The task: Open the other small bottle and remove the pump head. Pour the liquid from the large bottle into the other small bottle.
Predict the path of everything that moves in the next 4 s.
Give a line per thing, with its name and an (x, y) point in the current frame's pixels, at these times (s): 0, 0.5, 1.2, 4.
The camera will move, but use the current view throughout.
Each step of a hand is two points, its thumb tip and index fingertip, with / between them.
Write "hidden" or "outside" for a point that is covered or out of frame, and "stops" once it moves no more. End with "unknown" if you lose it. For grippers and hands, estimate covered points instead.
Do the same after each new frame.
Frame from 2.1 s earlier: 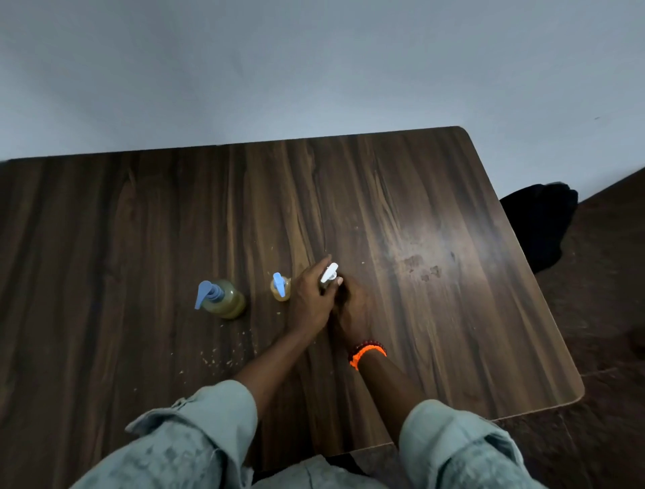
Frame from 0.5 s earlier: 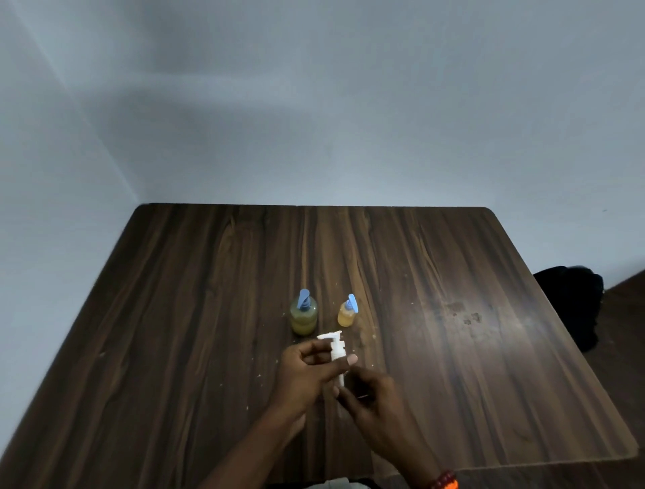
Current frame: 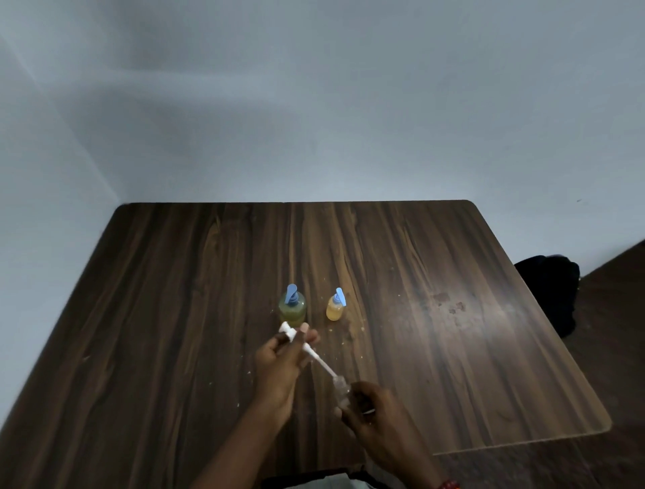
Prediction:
small clear bottle: (344, 396) (354, 407) (372, 409) (334, 392)
white pump head: (299, 342) (324, 372) (302, 425) (302, 425)
large green bottle with blue pump: (292, 309) (292, 309) (292, 309) (277, 433)
left hand: (306, 335)/(307, 334) (320, 373)/(304, 377) (289, 342)/(265, 308) (322, 473)/(282, 377)
right hand: (339, 397)/(346, 405) (345, 401)/(358, 421) (366, 406)/(374, 420) (328, 401)/(334, 394)

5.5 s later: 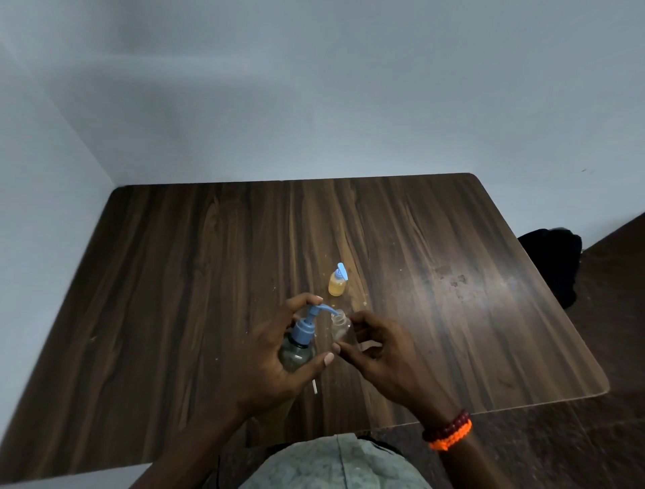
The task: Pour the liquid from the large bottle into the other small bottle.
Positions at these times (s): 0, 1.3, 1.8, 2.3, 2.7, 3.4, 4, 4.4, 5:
small clear bottle: (343, 333) (334, 339) (331, 343) (330, 345) (332, 347) (336, 342) (335, 349) (338, 345) (336, 349)
left hand: (334, 356)/(319, 299) (319, 361)/(315, 301) (320, 361)/(319, 311) (316, 362)/(315, 309) (317, 362)/(318, 310) (319, 368)/(324, 309) (319, 362)/(322, 317) (322, 365)/(328, 313) (324, 360)/(324, 318)
right hand: (338, 343)/(339, 322) (327, 349)/(331, 329) (325, 353)/(332, 334) (324, 354)/(329, 337) (326, 357)/(331, 334) (329, 354)/(335, 332) (326, 360)/(332, 338) (330, 354)/(335, 337) (329, 361)/(336, 344)

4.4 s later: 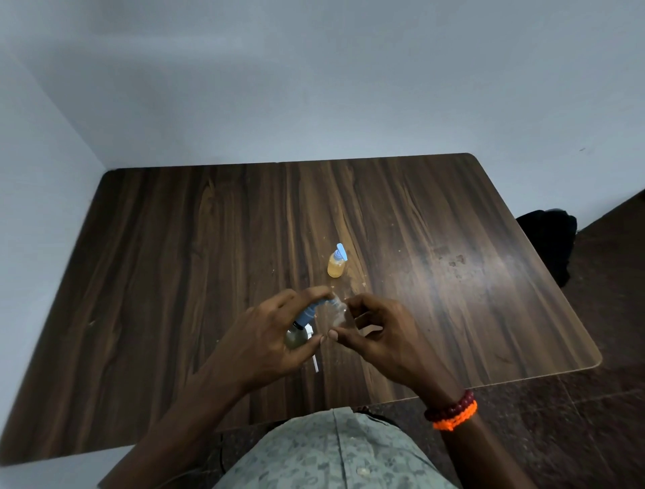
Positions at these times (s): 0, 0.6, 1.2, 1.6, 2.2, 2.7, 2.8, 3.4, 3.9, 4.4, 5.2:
small clear bottle: (341, 319) (338, 323) (345, 317) (344, 321) (343, 325) (346, 322) (348, 322) (346, 334) (350, 326) (352, 328) (350, 332)
left hand: (326, 338)/(330, 288) (327, 333)/(326, 292) (328, 338)/(330, 283) (332, 337)/(335, 290) (329, 340)/(334, 293) (327, 345)/(333, 288) (326, 348)/(334, 292) (330, 342)/(334, 300) (332, 342)/(337, 289) (329, 348)/(336, 292) (331, 352)/(337, 295)
right hand: (333, 328)/(337, 311) (332, 334)/(338, 319) (335, 326)/(339, 306) (336, 332)/(341, 317) (335, 335)/(343, 322) (336, 333)/(344, 320) (338, 333)/(344, 318) (336, 346)/(348, 334) (340, 337)/(349, 324) (341, 337)/(349, 321) (340, 341)/(348, 328)

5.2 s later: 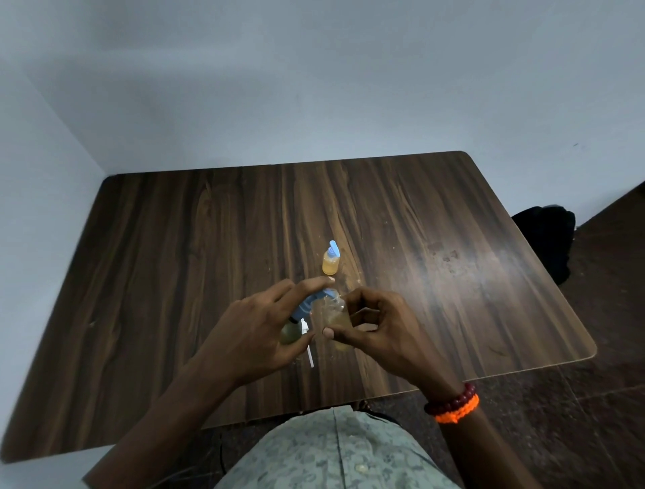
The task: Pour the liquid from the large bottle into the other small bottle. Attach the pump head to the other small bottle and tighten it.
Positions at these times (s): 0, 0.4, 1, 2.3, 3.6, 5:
small clear bottle: (338, 318) (336, 320) (333, 326) (330, 318) (333, 319) (367, 307)
large green bottle with blue pump: (290, 331) (288, 332) (288, 328) (279, 317) (276, 330) (278, 261)
left hand: (319, 336)/(323, 281) (319, 338)/(323, 281) (316, 331)/(323, 289) (317, 328)/(321, 282) (315, 328)/(323, 289) (303, 284)/(293, 257)
right hand: (328, 326)/(337, 313) (326, 329)/(336, 316) (323, 335)/(333, 322) (324, 328)/(331, 315) (324, 330)/(331, 315) (362, 321)/(365, 301)

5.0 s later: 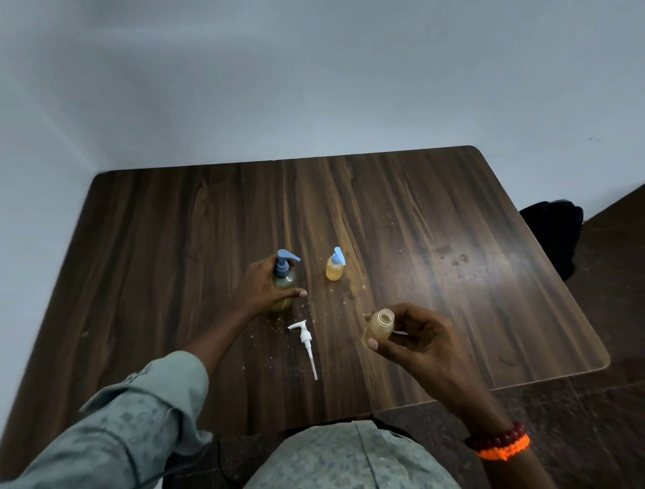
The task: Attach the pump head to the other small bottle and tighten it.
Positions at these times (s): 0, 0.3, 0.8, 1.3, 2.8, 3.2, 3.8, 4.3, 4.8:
small clear bottle: (378, 329) (385, 321) (370, 322) (368, 329) (355, 351) (353, 346) (354, 353) (351, 350) (356, 349)
white pump head: (306, 338) (306, 338) (306, 338) (306, 338) (353, 309) (355, 331) (356, 338) (353, 339) (357, 331)
large green bottle with blue pump: (283, 285) (293, 280) (280, 283) (275, 297) stops
left hand: (308, 295)/(297, 266) (313, 295)/(303, 265) (290, 298)/(290, 253) (285, 345)/(274, 349) (348, 311)/(349, 294) (354, 333)/(361, 313) (364, 352)/(365, 312) (375, 355)/(360, 301) (365, 341)/(330, 269)
right hand: (373, 345)/(375, 322) (379, 336)/(382, 314) (365, 338)/(368, 316) (360, 344)/(364, 322) (345, 364)/(348, 340) (345, 355)/(344, 328) stops

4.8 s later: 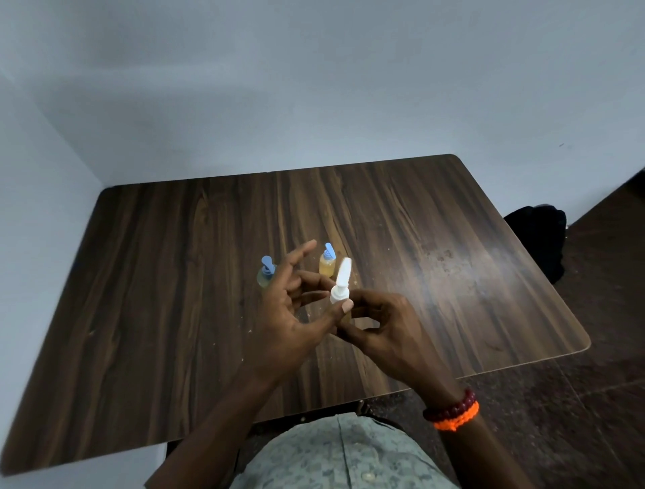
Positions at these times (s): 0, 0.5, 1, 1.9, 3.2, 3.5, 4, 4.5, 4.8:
small clear bottle: (342, 316) (347, 313) (344, 311) (343, 307) (344, 303) (347, 309) (353, 303) (375, 312) (384, 282)
white pump head: (340, 292) (347, 292) (343, 291) (343, 285) (344, 278) (346, 284) (351, 277) (382, 293) (388, 268)
left hand: (347, 303)/(315, 242) (351, 305)/(334, 250) (345, 302)/(346, 282) (349, 298)/(322, 234) (360, 291)/(336, 246) (353, 297)/(338, 239) (357, 291)/(340, 253) (379, 299)/(387, 279) (392, 279)/(384, 257)
right hand: (334, 321)/(333, 296) (338, 318)/(336, 291) (339, 316)/(335, 288) (335, 311)/(332, 286) (340, 302)/(336, 276) (341, 310)/(334, 291) (345, 303)/(342, 279) (367, 315)/(365, 294) (379, 285)/(381, 269)

